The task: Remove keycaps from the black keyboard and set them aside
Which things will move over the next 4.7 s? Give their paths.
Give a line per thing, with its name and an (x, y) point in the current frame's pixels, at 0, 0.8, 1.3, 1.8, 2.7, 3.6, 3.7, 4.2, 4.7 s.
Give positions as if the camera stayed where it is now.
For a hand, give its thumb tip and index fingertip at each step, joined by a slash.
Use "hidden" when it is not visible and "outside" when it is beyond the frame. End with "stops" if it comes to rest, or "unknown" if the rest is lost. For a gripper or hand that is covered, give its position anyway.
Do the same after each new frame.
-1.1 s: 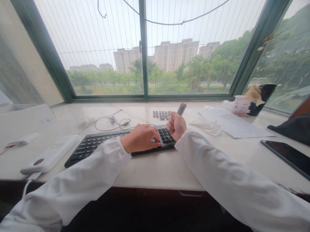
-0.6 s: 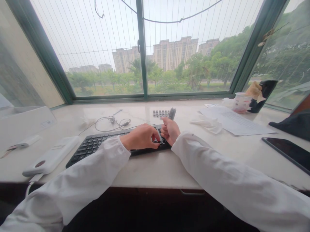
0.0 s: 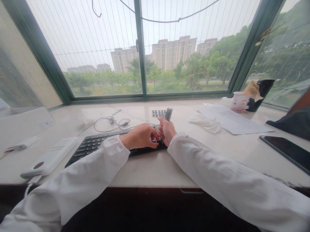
dark keycap puller with brush end: (168, 117) (162, 117) (162, 123) (160, 131) (162, 149) (175, 113) (172, 114) (164, 123) (164, 122)
left hand: (157, 144)/(159, 143) (159, 145)/(159, 142) (156, 146)/(160, 139) (158, 148)/(160, 140) (157, 146)/(157, 141) (160, 138)/(161, 135) (158, 128)/(158, 128) (155, 121)/(158, 128) (156, 124)/(156, 121)
right hand: (158, 118)/(165, 125) (151, 119)/(161, 127) (150, 123)/(156, 134) (146, 131)/(156, 140) (148, 143)/(162, 149) (163, 110)/(169, 123) (160, 112)/(166, 122) (161, 125)/(156, 120) (158, 124)/(157, 121)

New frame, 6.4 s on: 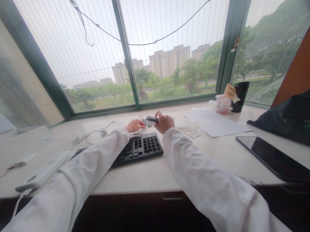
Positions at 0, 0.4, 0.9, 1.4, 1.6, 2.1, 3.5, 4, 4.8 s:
dark keycap puller with brush end: (153, 119) (153, 119) (154, 118) (154, 119) (153, 119) hidden (143, 128) (138, 128) (140, 126)
left hand: (145, 127)/(145, 126) (145, 126)/(144, 125) (145, 126)/(145, 126) (145, 127)/(145, 126) (145, 127)/(145, 125) (135, 141)/(136, 140) (134, 152)/(137, 149) stops

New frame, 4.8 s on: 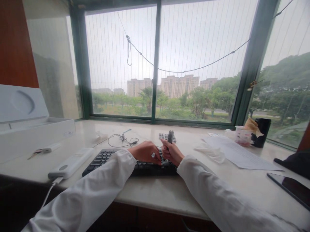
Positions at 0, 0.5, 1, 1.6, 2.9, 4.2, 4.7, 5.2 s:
dark keycap puller with brush end: (170, 139) (170, 140) (165, 140) (170, 141) (175, 141) (175, 143) (180, 139) (174, 140)
left hand: (160, 164)/(161, 163) (161, 164)/(161, 163) (162, 163)/(160, 161) (161, 162)/(158, 160) (168, 158)/(162, 158) (168, 157)/(163, 159) (162, 158)/(159, 158) (160, 162)/(159, 163)
right hand: (161, 139)/(166, 147) (161, 139)/(166, 148) (158, 141)/(160, 150) (161, 141)/(165, 151) (174, 131)/(173, 143) (177, 131)/(173, 140) (172, 132)/(177, 145) (164, 137)/(171, 147)

